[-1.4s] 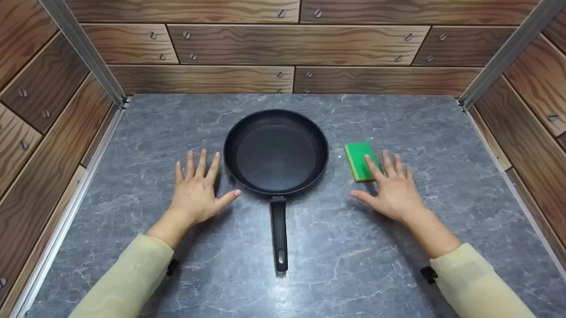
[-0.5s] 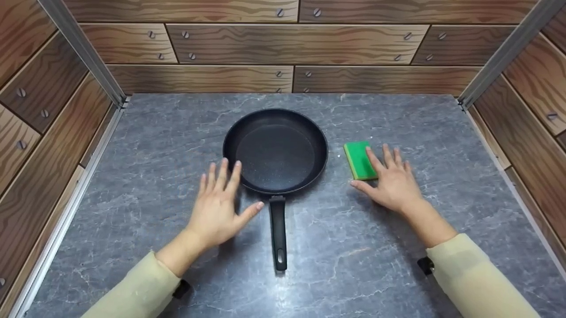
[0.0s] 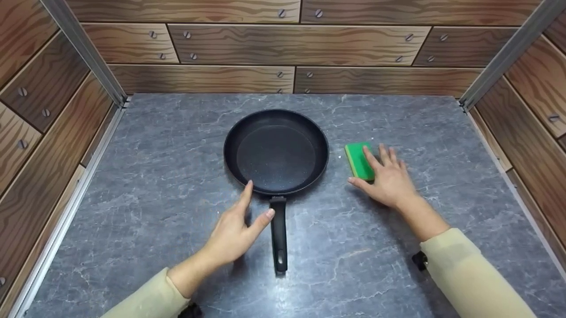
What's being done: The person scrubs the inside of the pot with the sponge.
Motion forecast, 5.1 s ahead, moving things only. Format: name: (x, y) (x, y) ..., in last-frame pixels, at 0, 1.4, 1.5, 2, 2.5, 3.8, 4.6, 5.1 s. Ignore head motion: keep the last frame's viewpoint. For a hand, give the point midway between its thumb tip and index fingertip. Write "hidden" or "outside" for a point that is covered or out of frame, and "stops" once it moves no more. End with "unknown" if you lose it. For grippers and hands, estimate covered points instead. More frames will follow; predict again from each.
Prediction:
green and yellow sponge: (362, 162) (360, 161) (360, 161) (357, 159) (341, 146) (305, 172) (293, 182) (279, 183)
left hand: (270, 198) (285, 208) stops
right hand: (364, 166) (360, 166) (360, 166) (362, 165) (348, 156) (313, 180) (301, 186) (290, 189)

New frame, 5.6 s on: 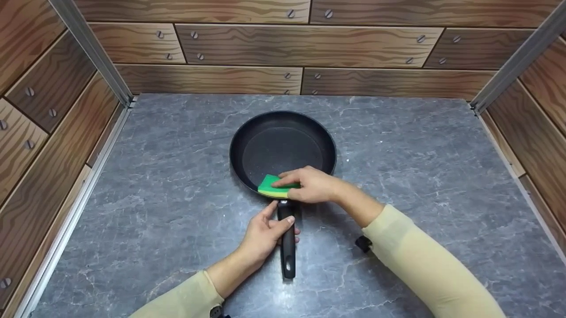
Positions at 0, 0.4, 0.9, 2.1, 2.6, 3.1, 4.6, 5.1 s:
green and yellow sponge: (277, 187) (270, 186) (263, 184) (250, 175) (249, 171) (247, 164) (249, 146) (251, 142)
right hand: (288, 193) (283, 191) (276, 189) (261, 181) (261, 180) (260, 171) (258, 158) (260, 155)

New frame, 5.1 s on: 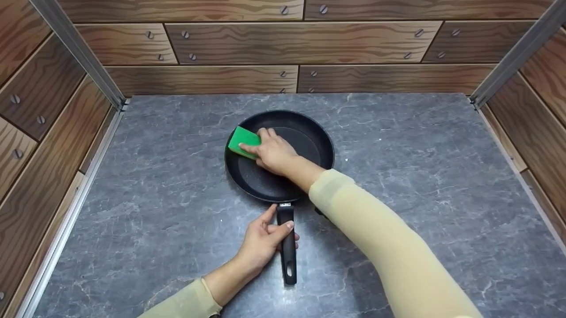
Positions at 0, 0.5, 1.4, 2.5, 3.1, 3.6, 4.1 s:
green and yellow sponge: (247, 144) (251, 138) (260, 132) (269, 128) (275, 126) (280, 125) (285, 125)
right hand: (256, 157) (260, 150) (268, 143) (276, 141) (283, 138) (288, 137) (292, 138)

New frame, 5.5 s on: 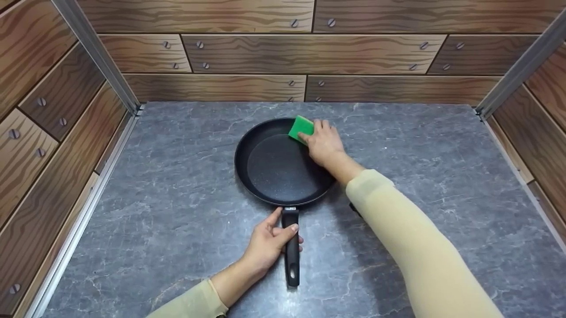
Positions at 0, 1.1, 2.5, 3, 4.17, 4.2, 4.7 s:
green and yellow sponge: (305, 133) (317, 136) (322, 139) (324, 143) (328, 150) (328, 151) (328, 156)
right hand: (312, 144) (323, 149) (329, 152) (333, 155) (335, 163) (335, 164) (336, 169)

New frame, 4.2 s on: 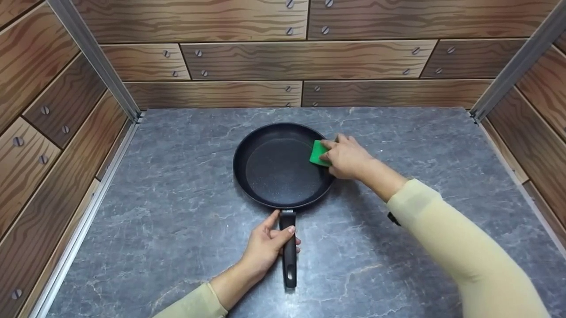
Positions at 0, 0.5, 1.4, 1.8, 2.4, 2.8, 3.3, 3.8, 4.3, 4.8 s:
green and yellow sponge: (325, 155) (325, 159) (325, 170) (324, 172) (322, 176) (321, 179) (316, 186) (308, 193) (300, 196) (290, 198)
right hand: (332, 167) (333, 172) (333, 181) (332, 183) (332, 186) (331, 188) (326, 195) (318, 199) (311, 203) (302, 205)

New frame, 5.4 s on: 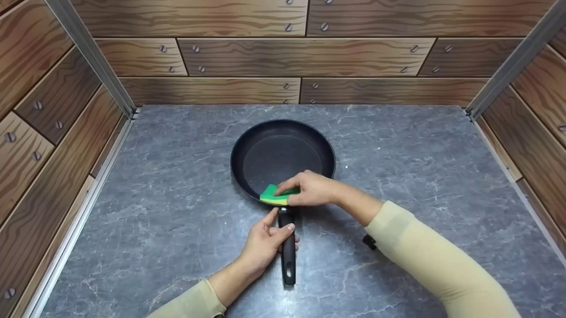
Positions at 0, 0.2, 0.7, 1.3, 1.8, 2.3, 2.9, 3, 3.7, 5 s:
green and yellow sponge: (278, 196) (274, 196) (264, 192) (255, 184) (251, 176) (251, 166) (260, 152) (262, 151) (280, 145) (299, 147)
right hand: (290, 201) (287, 200) (277, 196) (266, 189) (261, 182) (261, 175) (268, 162) (270, 161) (286, 154) (306, 159)

